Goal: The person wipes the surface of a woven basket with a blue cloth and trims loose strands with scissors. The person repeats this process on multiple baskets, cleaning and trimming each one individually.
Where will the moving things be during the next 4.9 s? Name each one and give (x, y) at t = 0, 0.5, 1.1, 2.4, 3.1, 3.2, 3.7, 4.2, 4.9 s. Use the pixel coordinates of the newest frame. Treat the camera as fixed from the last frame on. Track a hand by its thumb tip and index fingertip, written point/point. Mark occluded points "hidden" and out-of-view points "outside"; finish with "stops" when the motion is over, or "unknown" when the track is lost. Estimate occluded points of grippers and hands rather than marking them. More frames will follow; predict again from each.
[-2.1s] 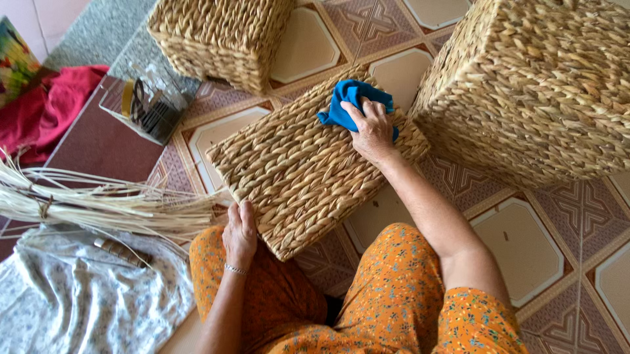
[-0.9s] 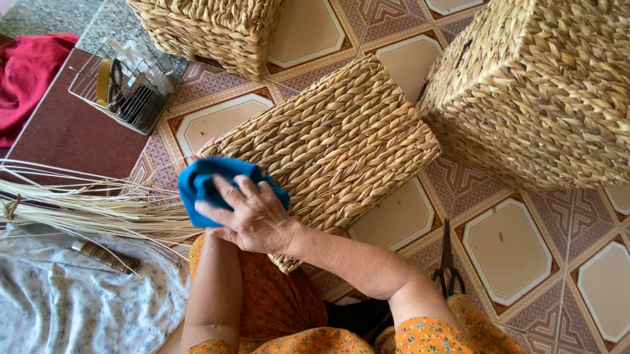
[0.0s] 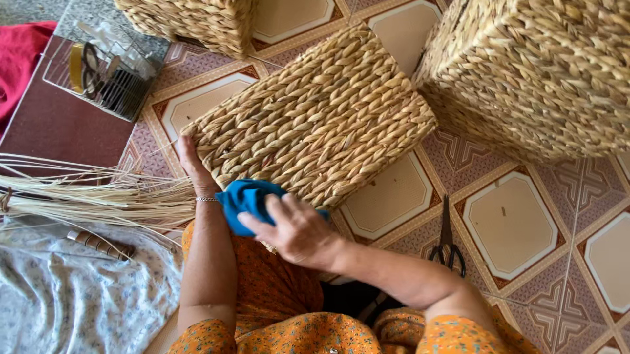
blue cloth: (252, 205) (398, 110) (408, 106) (223, 150) (286, 69) (244, 102) (359, 39) (215, 159) (277, 135)
rectangular woven basket: (310, 133) (300, 134) (294, 135) (319, 136) (316, 139) (318, 138) (314, 140) (315, 134) (313, 128)
left hand: (183, 142)/(183, 131) (177, 140)/(172, 129) (174, 146)/(171, 133) (193, 150)/(193, 137) (194, 143)/(201, 145) (194, 145)/(197, 136) (189, 144)/(199, 134) (187, 143)/(190, 133) (185, 143)/(187, 137)
right hand: (259, 233)/(245, 217) (389, 126)/(391, 113) (408, 116)/(418, 99) (232, 155)/(215, 146) (271, 79)/(269, 69) (224, 110)/(222, 102) (358, 51)/(358, 25) (226, 169)/(208, 162) (270, 138)/(270, 132)

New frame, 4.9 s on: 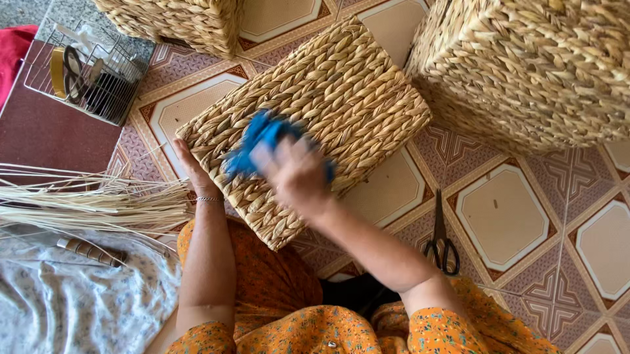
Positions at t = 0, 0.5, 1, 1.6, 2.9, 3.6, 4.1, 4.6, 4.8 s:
blue cloth: (266, 144) (404, 105) (279, 240) (386, 126) (276, 111) (208, 161) (325, 41) (299, 190) (406, 107)
rectangular woven basket: (305, 131) (296, 137) (302, 123) (302, 133) (310, 138) (315, 145) (312, 145) (305, 135) (296, 133)
left hand: (175, 150)/(178, 143) (175, 151)/(175, 141) (174, 153)/(163, 138) (176, 150)/(168, 135) (181, 157)/(195, 142) (182, 156)/(198, 145) (181, 157)/(187, 150) (175, 156)/(183, 140) (177, 156)/(169, 141)
right hand: (259, 147)/(258, 141) (405, 111)/(404, 98) (283, 259)/(268, 247) (381, 135)/(382, 128) (296, 104)/(299, 97) (222, 168)/(202, 164) (319, 42)/(320, 34) (304, 198)/(292, 196) (408, 118)/(405, 105)

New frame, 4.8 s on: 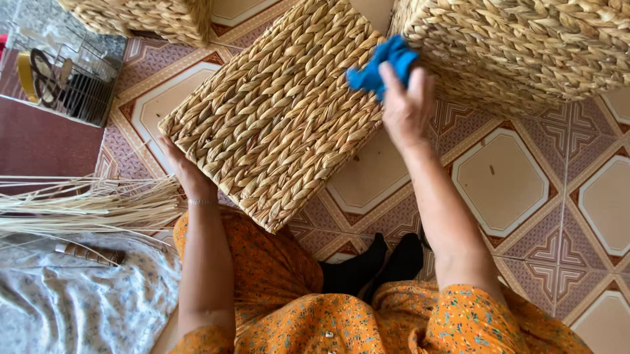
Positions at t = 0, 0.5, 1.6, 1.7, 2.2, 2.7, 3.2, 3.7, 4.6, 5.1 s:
blue cloth: (384, 67) (311, 185) (281, 100) (230, 153) outside (203, 129) (276, 13) (284, 69) (322, 56) (189, 192)
rectangular woven basket: (282, 112) (310, 103) (275, 82) (256, 73) (241, 82) (266, 84) (261, 90) (260, 85) (268, 88) (262, 93)
left hand: (164, 144)/(157, 132) (307, 216)/(262, 187) (129, 136)/(122, 126) (110, 124)/(107, 116) (96, 129)/(95, 115) (97, 130)/(110, 117) (82, 147)/(118, 129) (74, 125)/(107, 113) (111, 125)/(111, 112) (88, 132)/(111, 120)
right hand: (388, 78)/(383, 65) (314, 207)/(302, 198) (278, 119)/(263, 115) (244, 169)/(217, 168) (338, 13)/outside (225, 126)/(200, 130) (267, 45)/(254, 23) (295, 81)/(288, 77) (324, 67)/(321, 54) (198, 230)/(176, 216)

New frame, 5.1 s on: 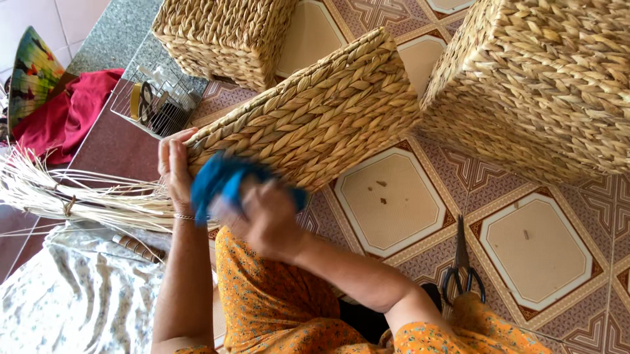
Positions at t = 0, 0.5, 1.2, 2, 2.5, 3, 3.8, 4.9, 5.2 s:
blue cloth: (231, 187) (398, 66) (309, 105) (297, 155) (292, 157) (398, 101) (354, 107) (401, 132) (298, 177)
rectangular woven basket: (300, 126) (312, 135) (312, 136) (303, 124) (303, 121) (309, 129) (316, 143) (333, 126) (332, 134)
left hand: (174, 140)/(191, 135) (194, 149)/(203, 144) (190, 151)/(203, 147) (176, 136)/(191, 133) (175, 130)/(191, 129) (190, 138)/(202, 134) (213, 165)/(222, 161) (304, 213)/(294, 201) (266, 177)/(245, 160)
right hand: (232, 216)/(219, 203) (410, 84)/(411, 58) (321, 110)/(318, 128) (310, 165)/(311, 159) (301, 174)/(299, 165) (402, 108)/(404, 92) (368, 122)/(374, 100) (405, 139)/(409, 121) (298, 186)/(293, 174)

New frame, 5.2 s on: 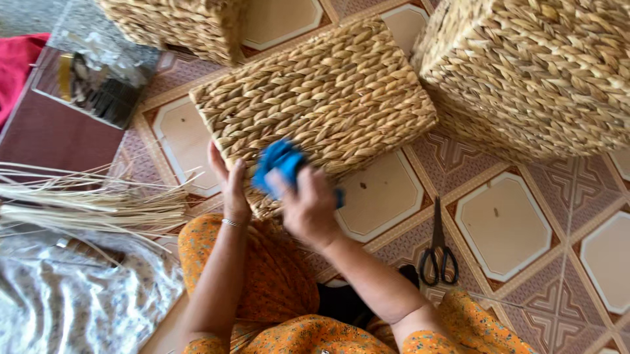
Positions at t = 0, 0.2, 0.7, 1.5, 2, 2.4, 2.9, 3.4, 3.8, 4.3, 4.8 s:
blue cloth: (282, 167) (263, 192) (358, 125) (325, 86) (317, 88) (344, 42) (259, 147) (287, 72) (266, 225) (193, 114) (319, 144)
rectangular woven basket: (313, 113) (310, 107) (311, 123) (329, 125) (330, 132) (331, 138) (336, 135) (330, 139) (334, 126) stops
left hand: (240, 161)/(213, 140) (241, 165)/(213, 139) (210, 161)/(222, 139) (238, 161)/(248, 157) (233, 162)/(250, 154) (233, 163)/(255, 155) (237, 163)/(255, 156) (237, 165)/(256, 156) (234, 164)/(252, 155) (231, 165)/(251, 152) (232, 161)/(253, 157)
right hand: (282, 178)/(276, 163) (288, 198)/(278, 194) (358, 146)/(350, 131) (319, 98)/(318, 95) (331, 87)/(323, 84) (343, 55)/(343, 40) (275, 142)/(264, 147) (286, 81)/(281, 76) (283, 234)/(251, 236) (195, 111)/(180, 87) (339, 135)/(327, 137)

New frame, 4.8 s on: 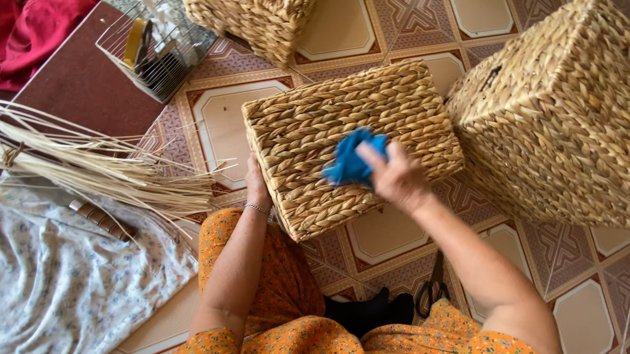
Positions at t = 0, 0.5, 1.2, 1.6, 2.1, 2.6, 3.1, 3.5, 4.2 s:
blue cloth: (354, 159) (301, 154) (451, 155) (454, 164) (439, 170) (451, 90) (308, 192) (452, 96) (438, 57)
rectangular woven basket: (351, 148) (343, 150) (338, 149) (337, 143) (352, 140) (323, 122) (335, 113) (333, 127) (335, 129)
left hand: (251, 152)/(269, 153) (248, 154)/(268, 151) (253, 145)/(271, 142) (245, 152)/(244, 137) (232, 152)/(248, 142) (214, 145)/(227, 129) (223, 153)/(233, 138) (225, 148)/(241, 137) (223, 148)/(247, 145)
right hand: (376, 156)/(364, 155) (310, 157)/(313, 144) (462, 150)/(474, 138) (468, 156)/(475, 145) (459, 159)/(463, 150) (452, 101)/(455, 84) (320, 197)/(308, 197) (436, 104)/(436, 99) (430, 73)/(439, 44)

